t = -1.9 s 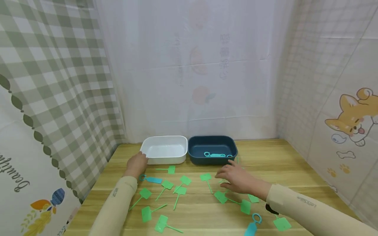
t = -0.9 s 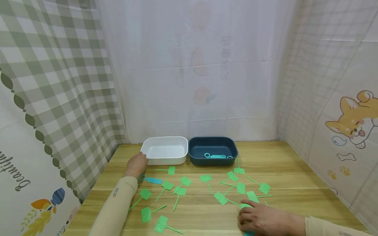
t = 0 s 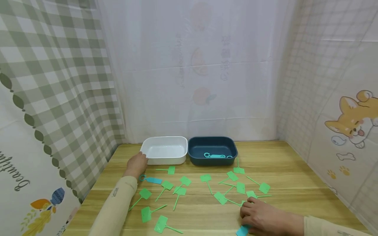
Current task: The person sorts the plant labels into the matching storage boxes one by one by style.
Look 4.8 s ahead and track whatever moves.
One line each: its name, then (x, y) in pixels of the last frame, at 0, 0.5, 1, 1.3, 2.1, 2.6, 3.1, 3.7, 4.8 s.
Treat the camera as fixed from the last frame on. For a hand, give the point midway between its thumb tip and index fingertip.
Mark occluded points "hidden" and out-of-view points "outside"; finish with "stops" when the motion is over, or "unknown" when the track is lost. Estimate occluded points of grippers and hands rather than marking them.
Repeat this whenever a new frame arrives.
blue ring-top plant label: (243, 230) (242, 231) (236, 229) (221, 203) (215, 146) hidden hidden hidden hidden
left hand: (148, 162) (148, 163) (148, 162) (148, 163) (148, 162) (149, 162) (148, 161) (153, 163) (154, 184)
right hand: (249, 233) (249, 233) (243, 230) (230, 201) (225, 148) (224, 150) (233, 155) (238, 161) (238, 161)

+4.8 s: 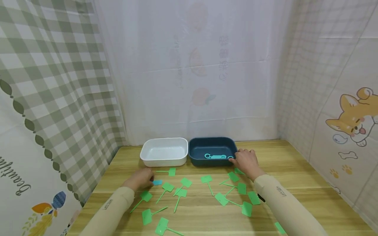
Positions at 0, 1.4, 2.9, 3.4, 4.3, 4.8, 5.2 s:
blue ring-top plant label: (156, 182) (155, 179) (201, 158) stops
green T-shaped plant label: (145, 197) (145, 197) (145, 197) (145, 197) (146, 196) (156, 169) (166, 148)
left hand: (154, 186) (153, 182) (189, 155) (158, 178) (141, 198) (151, 173) (161, 151)

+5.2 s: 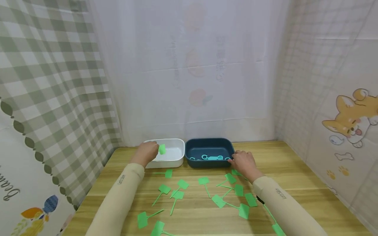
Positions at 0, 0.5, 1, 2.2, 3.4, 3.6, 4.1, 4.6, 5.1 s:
green T-shaped plant label: (162, 149) (167, 159) (167, 159) hidden hidden hidden hidden hidden hidden
green T-shaped plant label: (168, 173) (168, 173) (168, 173) (168, 164) (167, 159) stops
green T-shaped plant label: (164, 189) (164, 189) (164, 189) (164, 189) (164, 189) (164, 189) (164, 190) (165, 191) (164, 152)
left hand: (157, 152) (161, 157) (163, 168) (162, 165) (163, 168) (162, 179) (159, 199) (156, 193) (157, 157)

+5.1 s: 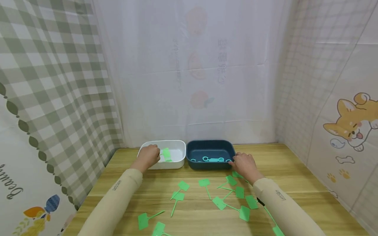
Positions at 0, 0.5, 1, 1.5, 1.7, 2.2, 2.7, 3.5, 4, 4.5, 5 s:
green T-shaped plant label: (165, 153) (170, 159) stops
green T-shaped plant label: (144, 221) (144, 221) (144, 221) (144, 221) (144, 215) (149, 213) hidden hidden (154, 161) stops
green T-shaped plant label: (183, 186) (183, 186) (183, 186) (183, 186) (183, 186) (183, 186) (183, 186) (183, 186) (183, 186) (183, 187) (179, 172)
left hand: (158, 158) (165, 163) (161, 204) (157, 213) (158, 209) (166, 205) (165, 170) (171, 169) (178, 195) (173, 193) (170, 178)

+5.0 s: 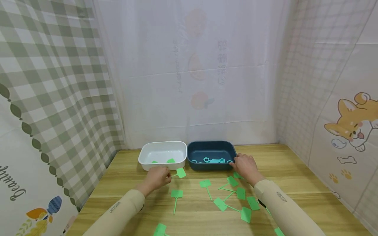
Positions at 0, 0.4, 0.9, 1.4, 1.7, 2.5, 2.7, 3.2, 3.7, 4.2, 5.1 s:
green T-shaped plant label: (180, 173) (169, 151) (167, 156) (167, 156) (167, 156) hidden hidden hidden hidden hidden hidden
green T-shaped plant label: (177, 195) (177, 195) (177, 195) (178, 194) (180, 196) (168, 156) (167, 152) (168, 156) stops
green T-shaped plant label: (161, 231) (161, 231) (161, 231) (161, 231) (161, 231) (161, 231) (161, 231) (161, 231) (161, 231) (161, 225) (167, 201)
left hand: (171, 179) (162, 156) (176, 187) (177, 205) (176, 201) (164, 161) (163, 157) (176, 174) (177, 227) (173, 225) (171, 198)

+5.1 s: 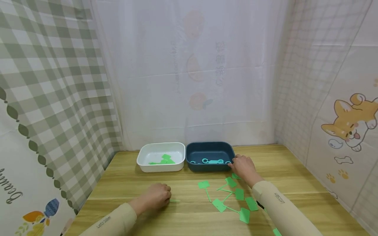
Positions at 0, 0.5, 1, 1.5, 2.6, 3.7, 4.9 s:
green T-shaped plant label: (166, 202) (160, 180) (155, 160) stops
green T-shaped plant label: (204, 186) (204, 186) (204, 186) (206, 184) (178, 168) hidden hidden
green T-shaped plant label: (219, 205) (219, 205) (219, 205) (219, 205) (219, 205) (219, 206) (196, 195)
left hand: (170, 200) (162, 160) (180, 169) (209, 191) (179, 169) (217, 205) (193, 194)

